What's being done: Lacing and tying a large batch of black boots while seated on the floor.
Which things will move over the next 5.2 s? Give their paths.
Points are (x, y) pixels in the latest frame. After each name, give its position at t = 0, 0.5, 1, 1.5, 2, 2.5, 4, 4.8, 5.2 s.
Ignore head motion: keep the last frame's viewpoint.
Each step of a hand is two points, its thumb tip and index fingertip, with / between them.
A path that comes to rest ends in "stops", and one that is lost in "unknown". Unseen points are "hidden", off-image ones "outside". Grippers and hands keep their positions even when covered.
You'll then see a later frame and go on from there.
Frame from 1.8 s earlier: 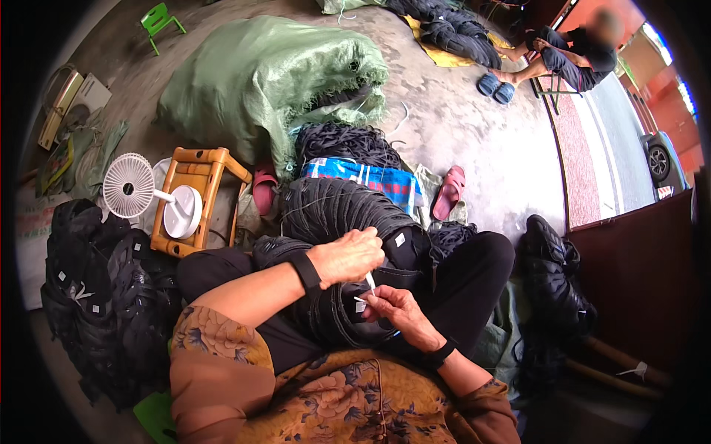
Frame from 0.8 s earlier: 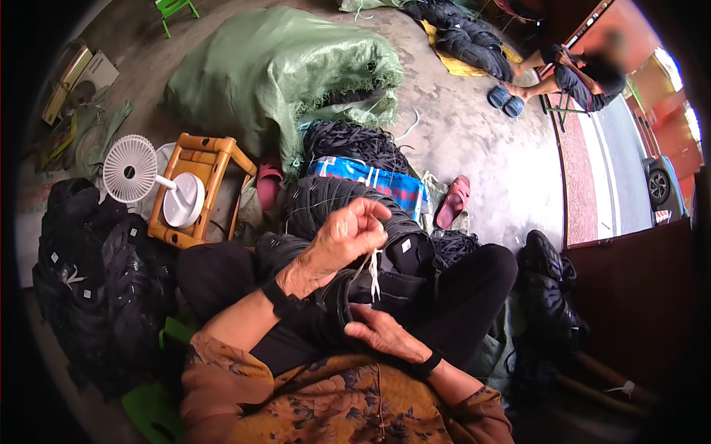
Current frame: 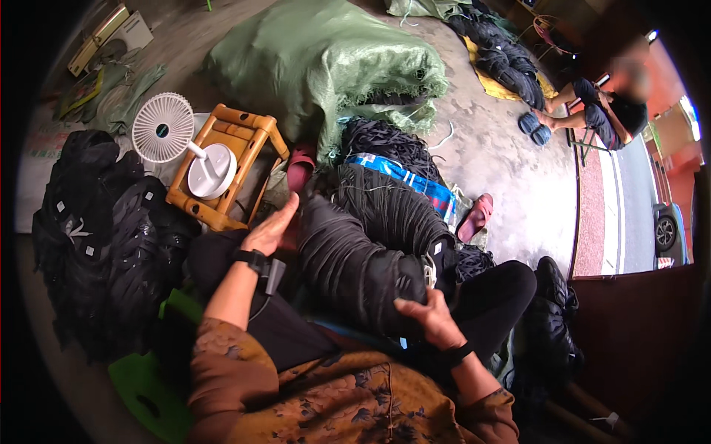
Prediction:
bundle of black shoe uppers tied with white string: (353, 272) (377, 254) (368, 251) (380, 225) (397, 241) (413, 247) (391, 249) (393, 289) (394, 286)
left hand: (296, 203)/(301, 210) (381, 228)/(366, 181) (365, 264)/(341, 201) (405, 267)/(422, 241) (425, 316)/(431, 303) (419, 347)/(426, 334) (401, 202)/(403, 205) (393, 219)/(398, 243) (401, 209)/(400, 202)
right hand: (397, 303)/(397, 291) (409, 263)/(401, 263) (413, 294)/(417, 275) (398, 281)/(389, 271) (459, 223)/(456, 212) (449, 229)/(440, 204) (449, 236)/(440, 216) (393, 279)/(422, 227) (401, 262)/(419, 231)

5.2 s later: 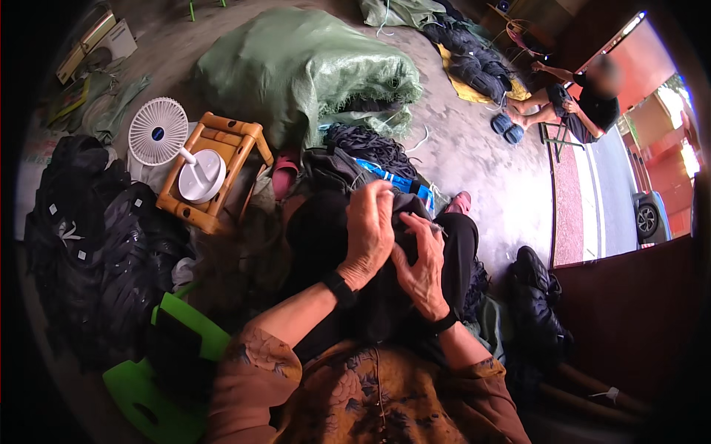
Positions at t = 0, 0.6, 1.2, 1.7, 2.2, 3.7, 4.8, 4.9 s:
bundle of black shoe uppers tied with white string: (383, 272) (387, 267) (372, 264) (375, 266) (388, 254) (388, 254) (396, 259) (397, 260)
black shoelace: hidden hidden hidden (429, 321) (470, 332) (543, 410) (393, 293) (393, 293)
left hand: (388, 195)/(387, 191) (356, 212)/(364, 204) (341, 215)/(341, 206) (342, 215)/(343, 208) (450, 345)/(471, 302) (52, 283)/(52, 275) (386, 297)/(383, 285) (385, 298)/(383, 286)
right hand: (390, 246)/(404, 216) (473, 246)/(470, 229) (423, 313)/(431, 308) (430, 323)/(432, 321) (470, 339)/(470, 329) (620, 351)/(623, 345) (405, 298)/(410, 296) (405, 299)/(409, 297)

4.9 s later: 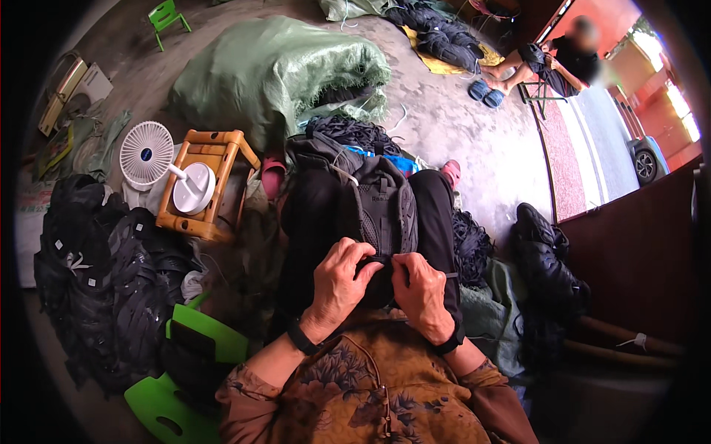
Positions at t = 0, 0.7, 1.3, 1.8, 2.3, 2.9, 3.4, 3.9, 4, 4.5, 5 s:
black shoelace: (382, 259) (382, 258) (380, 259) (379, 256) (380, 255) (383, 256) (376, 248) (387, 242) (388, 252) (388, 252) (386, 269)
left hand: (376, 265)/(370, 252) (373, 262)/(371, 253) (373, 261)/(372, 253) (369, 259)/(369, 251) (347, 248)/(343, 250) (114, 256)/(116, 266) (57, 334)/(57, 333) (101, 273)/(96, 257) (221, 214)/(223, 194) (364, 185)/(368, 175) (301, 192)/(303, 182)
right hand: (396, 264)/(399, 260) (395, 254)/(396, 258) (390, 257)/(395, 263) (381, 248)/(383, 259) (407, 264)/(398, 260) (579, 242)/(573, 235) (626, 241)/(623, 233) (579, 206)/(575, 200) (473, 172)/(466, 171) (418, 214)/(408, 186) (484, 201)/(473, 190)

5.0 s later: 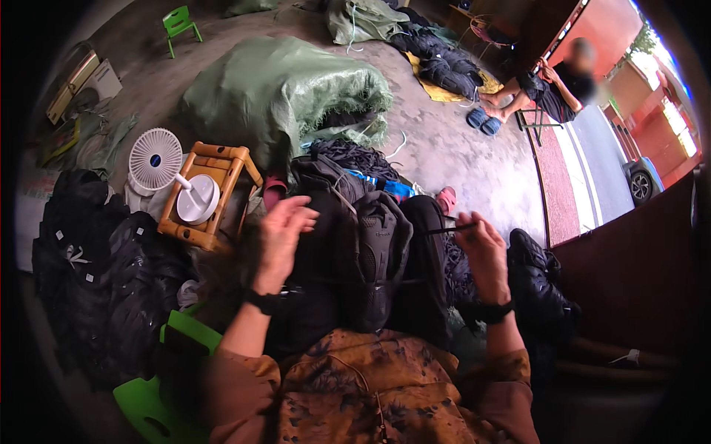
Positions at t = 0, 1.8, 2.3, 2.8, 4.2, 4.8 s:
black shoelace: (383, 282) (382, 280) (380, 279) (380, 280) (370, 280) (365, 281)
left hand: (306, 208)/(308, 199) (47, 299)/(47, 291) (354, 278)/(349, 272) (344, 288)/(341, 284) (351, 287)/(350, 284) (359, 282)/(352, 282)
right hand: (478, 225)/(468, 215) (629, 305)/(629, 300) (412, 286)/(408, 275) (407, 292)/(406, 287) (396, 288)/(402, 287) (398, 286)/(404, 285)

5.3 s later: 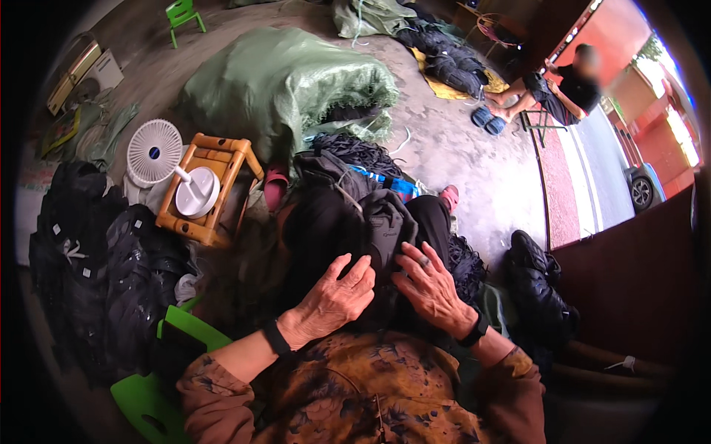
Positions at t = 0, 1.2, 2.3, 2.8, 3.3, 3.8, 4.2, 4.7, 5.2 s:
bundle of black shoe uppers tied with white string: (386, 250) (380, 248) (367, 239) (383, 242) (370, 254) (370, 254) (371, 255) (373, 254) (385, 257)
black shoelace: (384, 277) (375, 271) (419, 277) (455, 261) (376, 244) (375, 251) (370, 245) (372, 249) (449, 265)
left hand: (359, 292)/(362, 287) (348, 280)/(353, 274) (370, 281)/(367, 276) (397, 246)/(390, 251) (365, 234)/(369, 231) (360, 239)/(346, 226) (362, 239)/(348, 227) (369, 244)/(363, 233) (376, 298)/(383, 249)
right hand: (404, 290)/(398, 279) (387, 278)/(390, 272) (473, 239)/(467, 247) (504, 251)/(501, 238) (379, 249)/(361, 242) (398, 249)/(386, 243) (374, 254)/(368, 238) (364, 254)/(358, 257) (640, 216)/(636, 210)

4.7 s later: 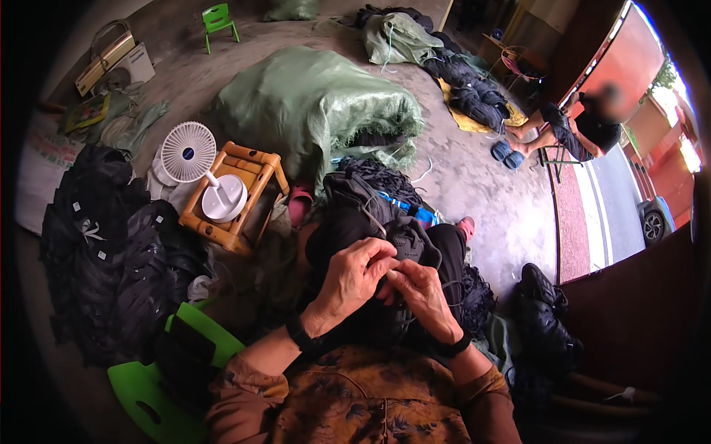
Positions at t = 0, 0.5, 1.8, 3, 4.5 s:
black shoelace: (397, 269) (462, 293) (441, 262) (388, 287) (396, 303)
left hand: (395, 264)/(390, 253) (393, 316)/(407, 269) (393, 344)/(399, 268) (223, 187)/(236, 172) (372, 294)/(370, 293)
right hand: (389, 273)/(383, 275) (647, 250)/(643, 244) (535, 134)/(528, 139) (642, 281)/(639, 286) (418, 301)/(423, 303)

